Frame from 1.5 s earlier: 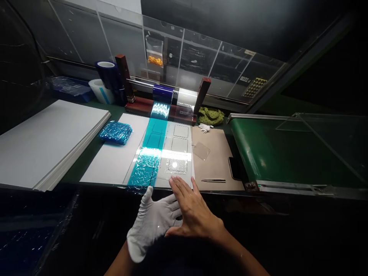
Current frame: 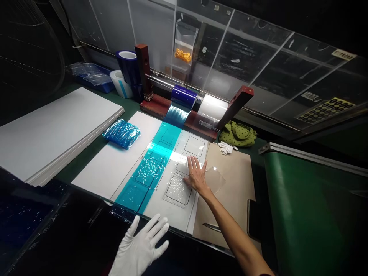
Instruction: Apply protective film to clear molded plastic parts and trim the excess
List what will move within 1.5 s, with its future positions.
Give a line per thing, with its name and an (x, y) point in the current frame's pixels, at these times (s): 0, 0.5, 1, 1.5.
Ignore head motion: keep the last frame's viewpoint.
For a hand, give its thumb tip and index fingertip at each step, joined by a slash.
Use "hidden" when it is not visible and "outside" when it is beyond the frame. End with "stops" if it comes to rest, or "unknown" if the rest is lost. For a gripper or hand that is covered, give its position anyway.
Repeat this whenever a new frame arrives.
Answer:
clear molded plastic case: hidden hidden (145, 247) outside
small clear square plastic sheet: (213, 180) (208, 174) (171, 228) (142, 275)
left hand: (144, 222)/(161, 215) (141, 221)/(161, 214) (162, 261)/(134, 210) outside
right hand: (183, 175)/(188, 157) (207, 167)/(209, 164) (175, 234)/(171, 233) outside/(146, 271)

